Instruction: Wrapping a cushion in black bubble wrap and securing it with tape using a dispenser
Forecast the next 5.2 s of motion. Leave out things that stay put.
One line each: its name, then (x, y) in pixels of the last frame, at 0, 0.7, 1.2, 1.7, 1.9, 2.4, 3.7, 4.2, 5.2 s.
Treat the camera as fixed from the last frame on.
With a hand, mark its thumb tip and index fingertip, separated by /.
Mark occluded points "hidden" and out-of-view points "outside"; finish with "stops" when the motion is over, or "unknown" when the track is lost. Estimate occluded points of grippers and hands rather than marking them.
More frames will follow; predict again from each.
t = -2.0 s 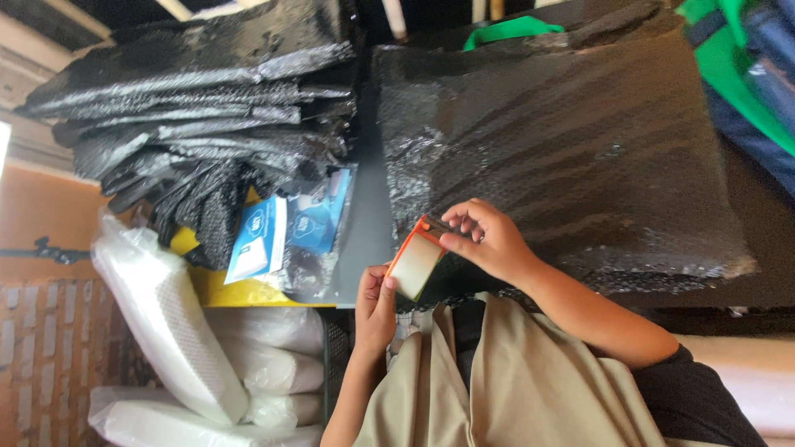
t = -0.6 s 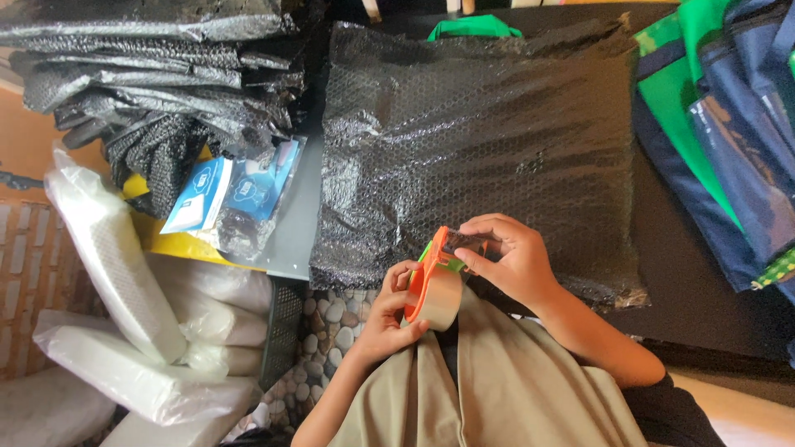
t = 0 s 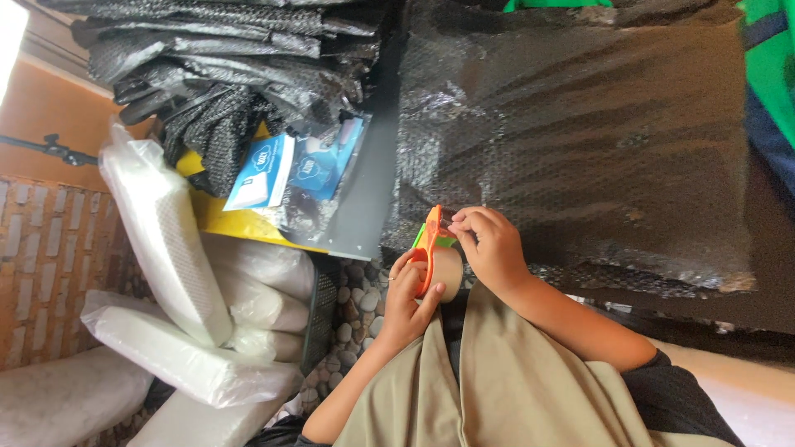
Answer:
orange tape dispenser with tape roll: (436, 258) (351, 274) (356, 280) (355, 282) (356, 287) (355, 296) (318, 207) stops
cushion wrapped in black bubble wrap: (571, 147) (571, 147) (571, 147) (571, 147) (571, 147) (571, 147) (571, 147) (571, 147) (553, 139)
strip of clear tape: hidden hidden hidden hidden hidden (384, 260) (439, 186) (493, 123) (425, 126)
left hand: (443, 284)/(428, 288) (348, 300)/(340, 306) (344, 296)/(339, 307) (346, 299)/(338, 306) (352, 317)/(334, 315) (341, 316)/(328, 322) (332, 224)/(316, 222) (401, 171)/(405, 138) (405, 146)/(398, 158)
right hand: (453, 226)/(459, 231) (362, 252)/(362, 237) (368, 258)/(374, 259) (353, 269)/(364, 262) (361, 269)/(367, 267) (394, 236)/(404, 237) (459, 182)/(461, 184) (509, 111)/(512, 117) (435, 118)/(442, 116)

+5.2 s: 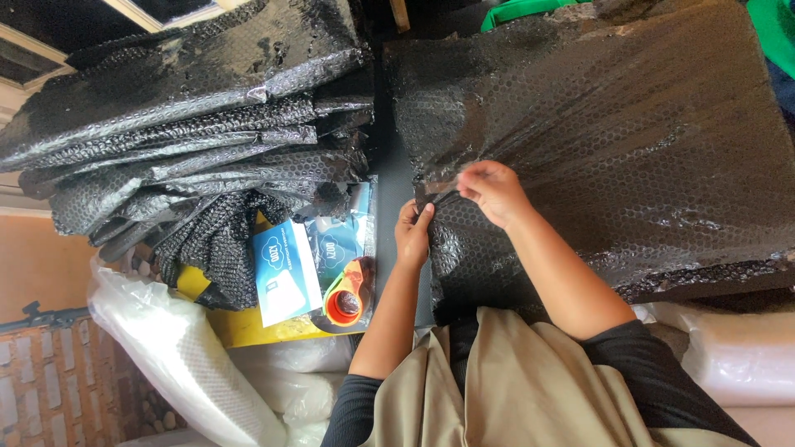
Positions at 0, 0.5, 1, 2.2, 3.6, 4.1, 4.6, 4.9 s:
orange tape dispenser with tape roll: (348, 294) (348, 294) (348, 294) (348, 294) (348, 294) (348, 294) (351, 294) (355, 312)
cushion wrapped in black bubble wrap: (586, 159) (583, 156) (584, 151) (583, 154) (576, 161) (597, 142) (622, 132) (601, 143)
strip of clear tape: (451, 185) (421, 193) (417, 192) (419, 186) hidden hidden hidden hidden
left hand: (430, 207)/(426, 221) (427, 207)/(419, 223) (410, 187)/(408, 189) (412, 186)/(414, 197) (450, 220)/(446, 221) (467, 223)/(447, 227) (374, 310)/(342, 308) (369, 332)/(363, 330)
right hand: (461, 175)/(466, 170) (421, 187)/(428, 183) (424, 185)/(430, 183) (421, 213)/(419, 177) (723, 167)/(759, 132) (761, 160)/outside (760, 161)/outside (675, 184)/(707, 159)

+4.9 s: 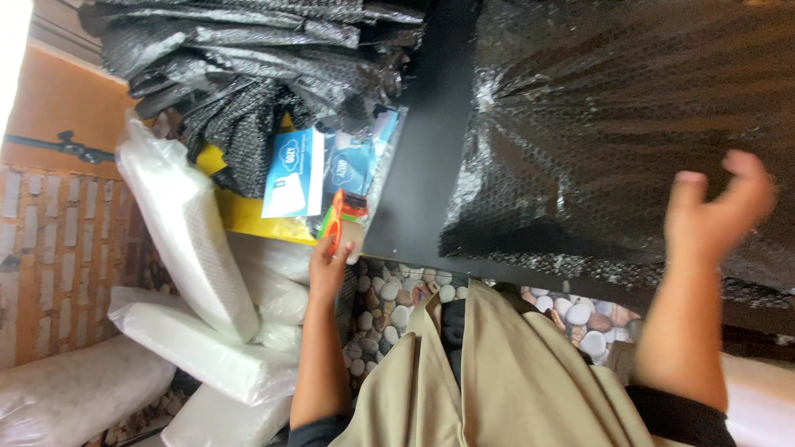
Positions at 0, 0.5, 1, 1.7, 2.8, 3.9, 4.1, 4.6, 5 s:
orange tape dispenser with tape roll: (343, 225) (375, 284) (412, 288) (412, 279) (383, 294) (368, 323) (356, 328) (285, 342) (226, 373)
strip of clear tape: hidden hidden hidden hidden (393, 259) (396, 290) (390, 293) (337, 267) (312, 262)
left hand: (350, 245)/(345, 243) (374, 327)/(369, 305) (407, 319)/(403, 296) (415, 318)/(410, 302) (381, 326)/(373, 327) (371, 369)/(360, 360) (361, 373)/(351, 365) (282, 383)/(288, 371) (220, 407)/(233, 415)
right hand: (683, 181)/(724, 161) (392, 259)/(392, 220) (414, 260)/(415, 223) (416, 247)/(422, 251) (414, 232)/(421, 231) (385, 278)/(401, 280) (381, 283)/(395, 284) (351, 261)/(351, 255) (322, 247)/(322, 247)

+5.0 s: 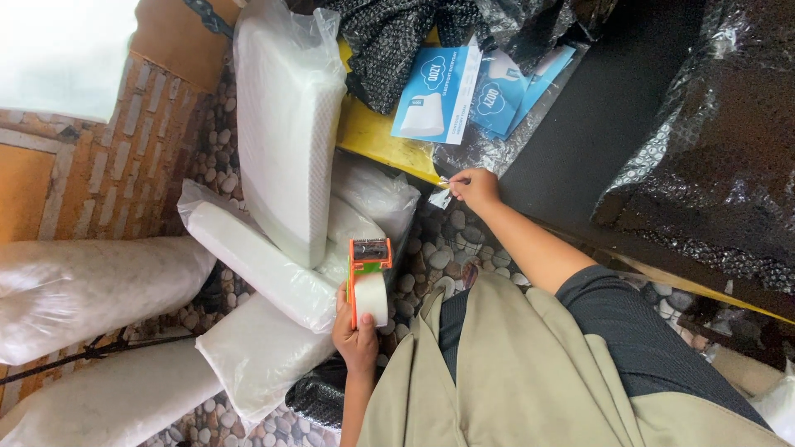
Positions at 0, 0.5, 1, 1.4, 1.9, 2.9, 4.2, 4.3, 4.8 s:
orange tape dispenser with tape roll: (368, 282) (385, 273) (421, 256) (431, 257) (449, 257) (462, 270) (426, 271) (413, 269) (399, 268)
strip of clear tape: hidden hidden hidden hidden hidden (511, 216) (482, 259) (485, 233) (469, 206)
left hand: (366, 315)/(364, 329) (382, 303)/(388, 298) (415, 284)/(422, 285) (437, 288)/(425, 294) (456, 284)/(441, 284) (446, 286)/(427, 299) (421, 310)/(403, 317) (403, 299)/(389, 311) (387, 290)/(378, 310)
right hand: (452, 182)/(450, 182) (451, 184)/(467, 175) (446, 227)/(452, 198) (457, 229)/(460, 223) (466, 226)/(473, 230) (517, 193)/(532, 190) (485, 243)/(489, 242) (481, 223)/(484, 219) (471, 193)/(474, 191)

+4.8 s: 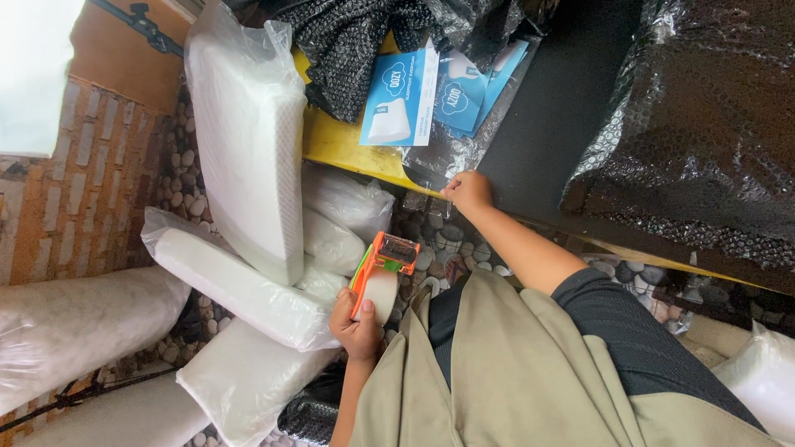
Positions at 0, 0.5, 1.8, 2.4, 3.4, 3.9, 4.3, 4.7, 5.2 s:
orange tape dispenser with tape roll: (380, 276) (377, 273) (492, 230) (512, 231) (493, 234) (493, 237) (485, 242) (449, 253) (429, 245)
strip of clear tape: hidden hidden hidden hidden (535, 173) (519, 181) (511, 219) (488, 226) (474, 208)
left hand: (370, 299)/(363, 320) (363, 292)/(362, 315) (514, 251)/(496, 270) (517, 252)/(506, 266) (497, 248)/(479, 272) (494, 256)/(470, 280) (504, 264)/(477, 284) (466, 284)/(447, 306) (437, 268)/(419, 299)
right hand: (445, 192)/(448, 189) (470, 165)/(471, 154) (509, 198)/(513, 196) (529, 198)/(533, 191) (545, 164)/(556, 163) (520, 166)/(531, 166) (496, 213)/(505, 212) (492, 228)/(496, 227) (477, 197)/(477, 196)

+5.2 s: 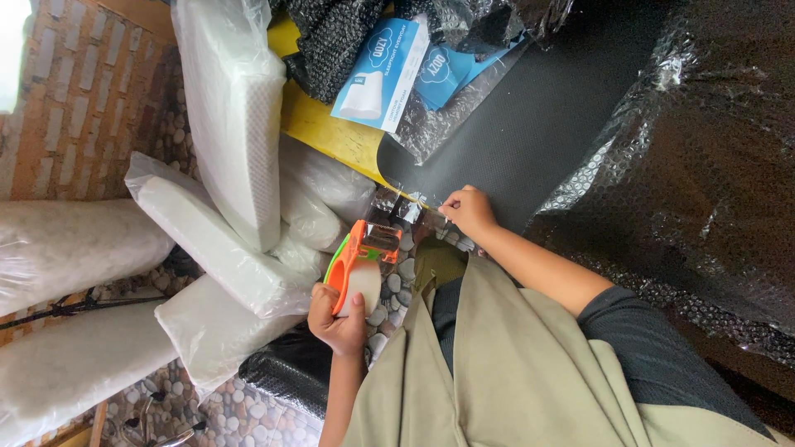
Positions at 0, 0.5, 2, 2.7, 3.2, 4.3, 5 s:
orange tape dispenser with tape roll: (361, 267) (381, 264) (431, 268) (444, 281) (428, 285) (364, 274) (405, 270)
strip of clear tape: hidden hidden hidden (495, 223) (477, 224) (453, 231) (466, 249)
left hand: (360, 293)/(343, 316) (376, 286)/(359, 307) (435, 295)/(414, 303) (439, 304)/(418, 315) (410, 308)/(399, 317) (348, 310)/(343, 322) (388, 301)/(387, 308)
right hand: (444, 209)/(444, 207) (441, 210)/(459, 193) (453, 249)/(460, 242) (516, 196)/(526, 190) (486, 199)/(505, 198) (461, 229)/(468, 222) (445, 226)/(453, 202)

